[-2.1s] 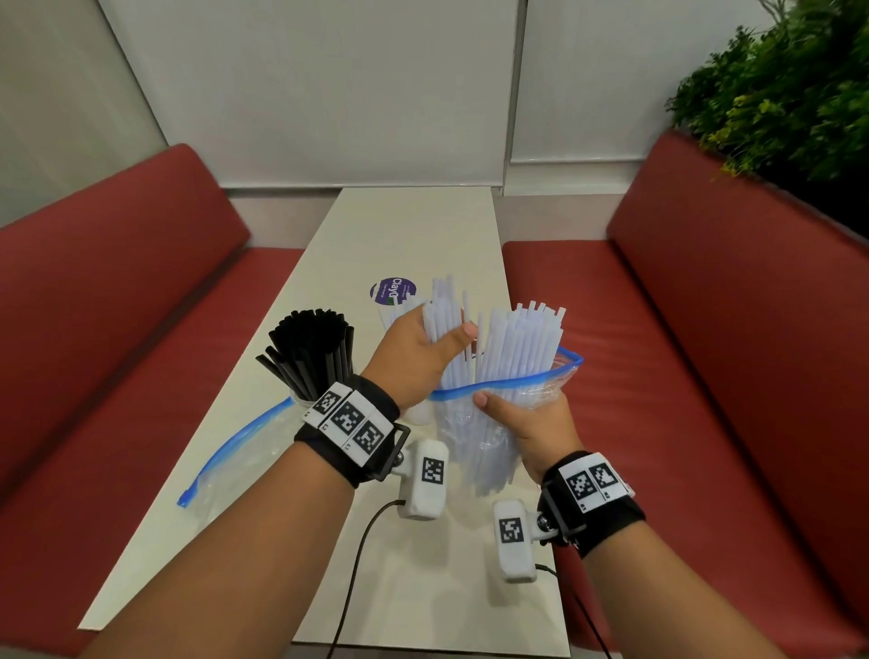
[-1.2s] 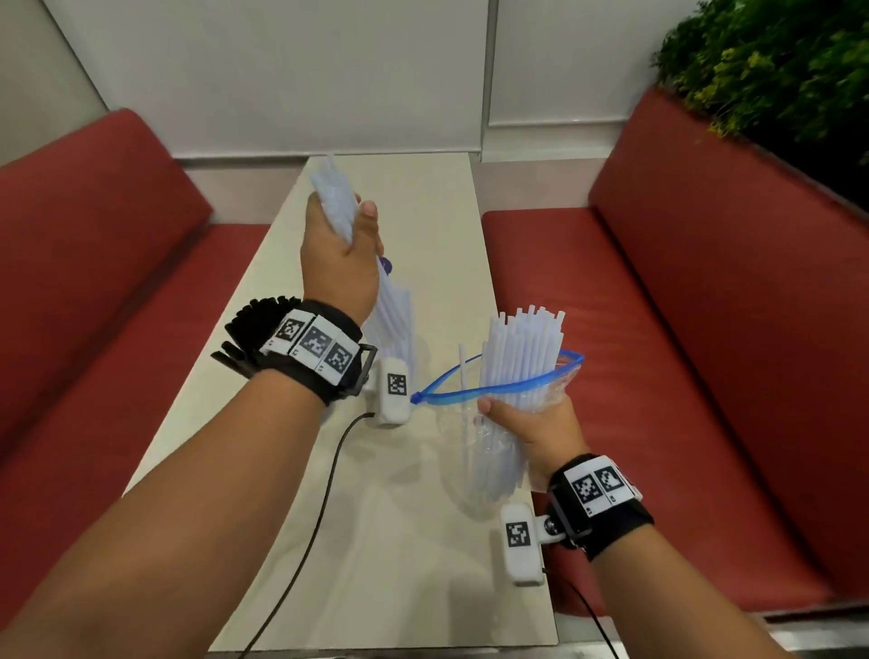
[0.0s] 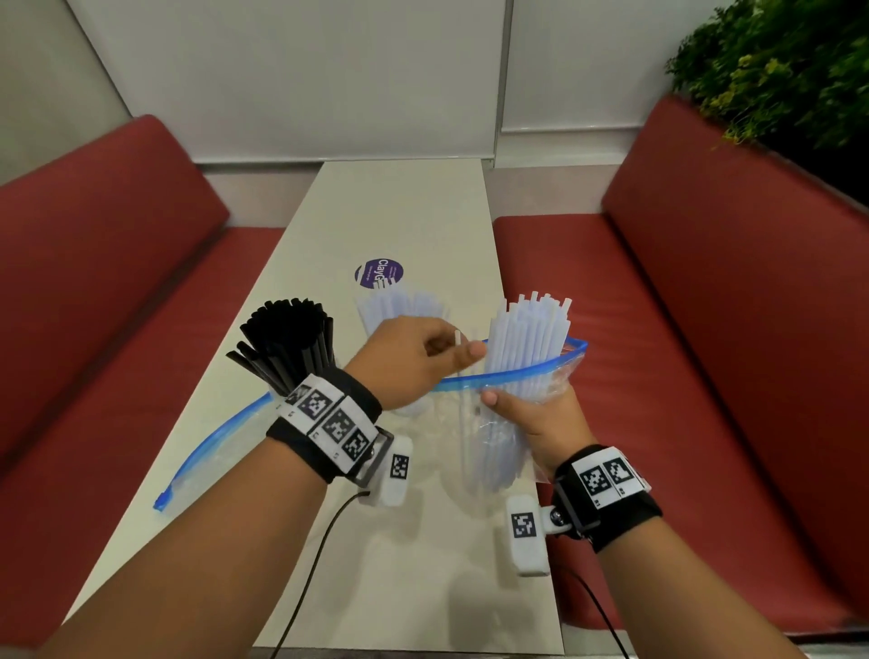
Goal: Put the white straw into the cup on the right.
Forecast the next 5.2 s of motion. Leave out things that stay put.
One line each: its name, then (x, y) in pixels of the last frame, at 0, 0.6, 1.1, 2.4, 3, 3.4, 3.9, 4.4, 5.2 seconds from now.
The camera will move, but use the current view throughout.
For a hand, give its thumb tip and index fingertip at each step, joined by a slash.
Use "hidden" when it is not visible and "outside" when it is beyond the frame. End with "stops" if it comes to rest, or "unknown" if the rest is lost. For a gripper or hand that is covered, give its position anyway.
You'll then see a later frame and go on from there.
clear zip bag with blue seal: (496, 419) (491, 425) (491, 427) (506, 432) (515, 442) (488, 442) (481, 460) (479, 456) (506, 445)
bunch of white straws: hidden (478, 382) (473, 373) (388, 299) (401, 318) hidden hidden hidden hidden
bunch of white straws: hidden hidden (530, 372) (541, 389) (547, 399) (515, 399) (488, 414) (478, 383) (376, 270)
left hand: (486, 341)/(450, 367) (498, 357)/(482, 375) (498, 349)/(497, 339) (397, 272)/(392, 271) (434, 325)/(395, 310) (486, 334)/(473, 333) (518, 389)/(508, 394) (516, 363)/(519, 357) (393, 233)/(389, 245)
right hand: (482, 393)/(492, 356) (496, 367)/(481, 352) (496, 380)/(489, 355) (511, 395)/(515, 389) (517, 405)/(521, 393) (483, 406)/(485, 396) (473, 419)/(459, 404) (458, 417)/(451, 397) (511, 386)/(507, 402)

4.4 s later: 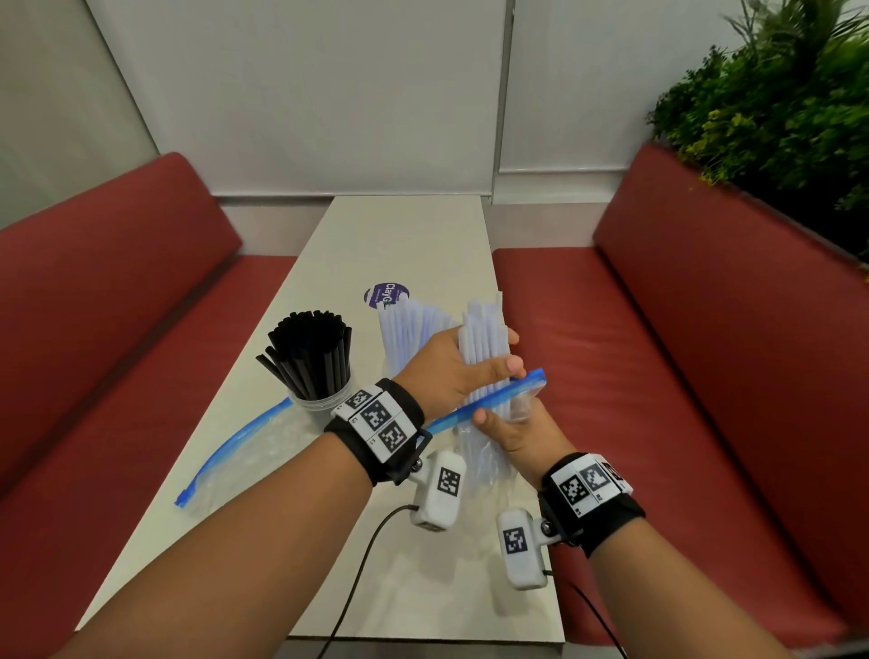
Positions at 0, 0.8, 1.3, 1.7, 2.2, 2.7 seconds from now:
clear zip bag with blue seal: (486, 438) (509, 437) (521, 435) (515, 434) (515, 441) (509, 443)
bunch of white straws: (485, 374) (395, 281) (411, 329) hidden hidden hidden
left hand: (517, 355)/(520, 351) (411, 250)/(406, 260) (427, 334)/(417, 348) (431, 315)/(413, 290) (450, 290)/(455, 287) (421, 284)/(419, 288)
right hand: (468, 401)/(461, 388) (513, 383)/(509, 399) (532, 387)/(524, 397) (525, 386)/(514, 400) (524, 388)/(515, 401) (519, 394)/(510, 402)

